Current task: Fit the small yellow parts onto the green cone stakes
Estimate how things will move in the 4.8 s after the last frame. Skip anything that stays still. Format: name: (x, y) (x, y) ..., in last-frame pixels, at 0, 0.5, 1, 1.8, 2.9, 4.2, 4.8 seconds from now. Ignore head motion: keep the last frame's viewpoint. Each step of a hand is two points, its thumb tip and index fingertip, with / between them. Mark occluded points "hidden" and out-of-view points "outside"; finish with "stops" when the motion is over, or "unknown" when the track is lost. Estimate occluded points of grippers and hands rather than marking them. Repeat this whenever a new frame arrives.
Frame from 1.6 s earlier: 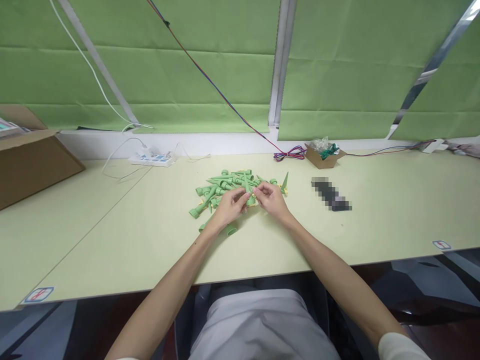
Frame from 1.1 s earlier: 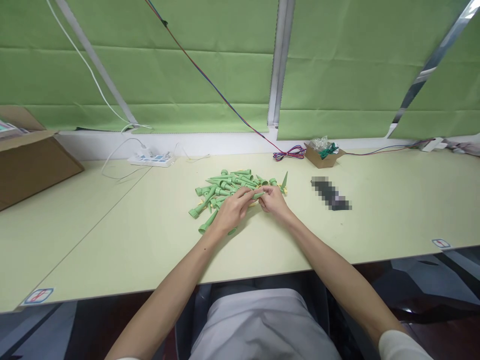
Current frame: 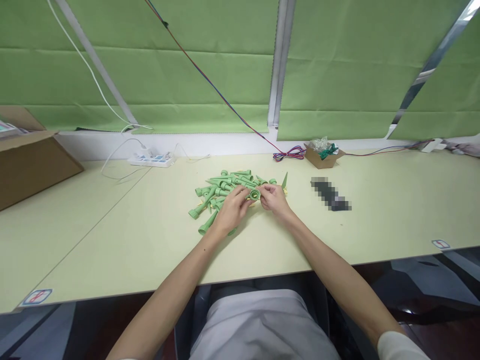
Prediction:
green cone stake: (254, 194) (252, 195) (253, 200) (247, 198) (246, 202) hidden (252, 215)
left hand: (252, 199)/(255, 198) (251, 187)/(252, 198) (255, 193)/(247, 203) (249, 187)/(249, 197) (250, 189)/(250, 203) (254, 212)/(260, 217) (247, 198)/(250, 200)
right hand: (254, 183)/(262, 195) (254, 183)/(257, 192) (253, 186)/(258, 196) (246, 192)/(254, 196) (247, 199)/(254, 202) (264, 183)/(269, 195) (270, 188)/(268, 191)

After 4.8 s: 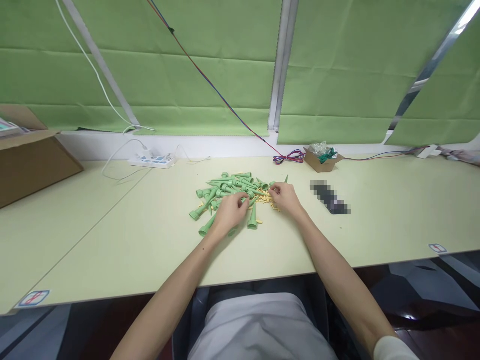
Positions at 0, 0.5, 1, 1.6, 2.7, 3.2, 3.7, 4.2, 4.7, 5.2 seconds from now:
green cone stake: (253, 217) (253, 217) (253, 217) (253, 217) (255, 220) (255, 220) (248, 203) (246, 202) stops
left hand: (248, 201)/(251, 202) (241, 198)/(242, 199) (242, 199)/(243, 201) (245, 195)/(245, 199) (262, 219)/(261, 219) (258, 219)/(261, 222) (243, 193)/(247, 193) (245, 193)/(248, 191) (256, 200)/(251, 194) (254, 202)/(251, 192)
right hand: (271, 191)/(268, 193) (269, 197)/(266, 198) (270, 201)/(265, 200) (264, 195)/(262, 196) (261, 191)/(261, 192) (261, 191)/(260, 193) (259, 189)/(261, 191) (256, 193)/(257, 194) stops

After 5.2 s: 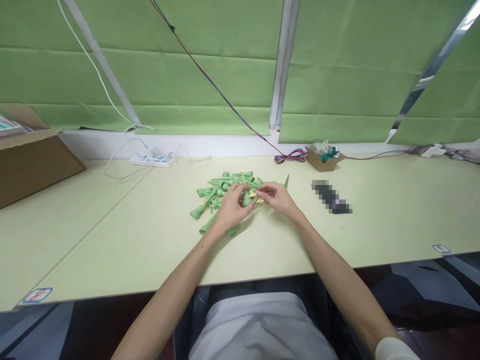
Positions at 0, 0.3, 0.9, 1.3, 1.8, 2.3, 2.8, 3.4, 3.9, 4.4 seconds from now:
right hand: (255, 193)/(255, 194) (254, 194)/(255, 195) (254, 195)/(255, 196) (254, 195)/(254, 196) (253, 197)/(254, 195) (254, 195)/(256, 202) (253, 198)/(256, 198) (253, 193)/(264, 204) (252, 197)/(255, 198) (253, 195)/(258, 202)

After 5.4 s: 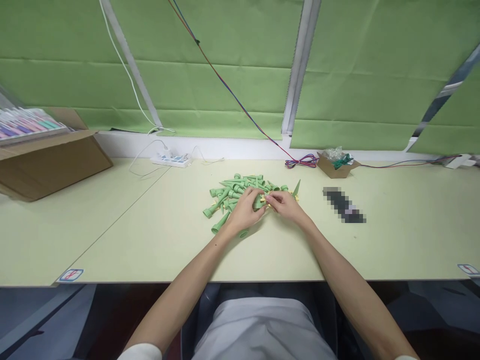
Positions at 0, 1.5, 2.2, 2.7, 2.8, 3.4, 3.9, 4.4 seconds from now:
small yellow part: (263, 198) (262, 198) (264, 199) (263, 198) (263, 198) (263, 199) (263, 199) (272, 188)
right hand: (264, 195)/(272, 207) (263, 200)/(264, 201) (265, 196)/(273, 207) (264, 199)/(266, 201) (264, 199)/(266, 202) (265, 198)/(270, 204) (265, 196)/(275, 205) (273, 185)/(273, 196)

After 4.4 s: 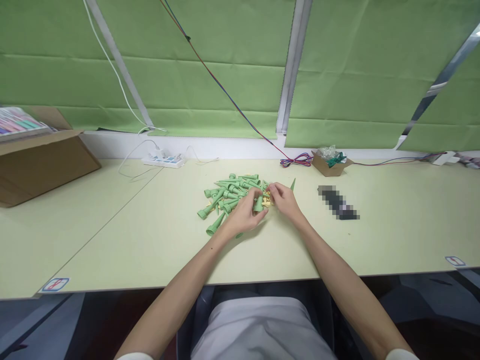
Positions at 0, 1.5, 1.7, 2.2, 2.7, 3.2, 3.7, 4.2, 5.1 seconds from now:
green cone stake: (259, 204) hidden hidden hidden hidden (239, 232) (240, 228) (245, 221) (253, 221)
green cone stake: (293, 185) (289, 181) (286, 182) (281, 181) (292, 188) stops
left hand: (266, 210)/(263, 198) (263, 208)/(263, 211) (263, 209)/(263, 212) (264, 210)/(264, 214) (263, 209)/(263, 213) (255, 191)/(253, 199) (253, 189)/(250, 200) (252, 189)/(249, 200) (263, 205)/(249, 213)
right hand: (268, 185)/(268, 195) (285, 180)/(286, 184) (282, 183)/(283, 186) (280, 183)/(277, 180) (277, 191)/(273, 189) (270, 194)/(268, 196) (232, 235)/(243, 230) (246, 226)/(255, 227) (259, 205)/(256, 209)

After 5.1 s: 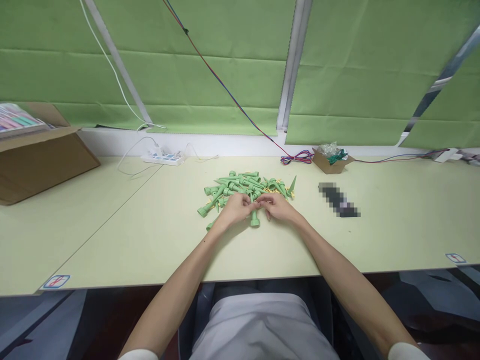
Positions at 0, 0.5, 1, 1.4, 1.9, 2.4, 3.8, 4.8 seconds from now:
small yellow part: hidden hidden hidden hidden (262, 201) (261, 195) (265, 189) (265, 189)
left hand: (263, 203)/(249, 211) (257, 203)/(247, 213) (257, 207)/(248, 216) (254, 199)/(249, 208) (253, 198)/(250, 207) (258, 197)/(258, 198) (256, 197)/(254, 204) (255, 202)/(249, 209)
right hand: (259, 202)/(257, 206) (260, 204)/(255, 203) (261, 208)/(257, 205) (261, 206)/(258, 205) (266, 198)/(261, 201) (262, 190)/(262, 192) (264, 186)/(267, 193) (264, 186)/(267, 193)

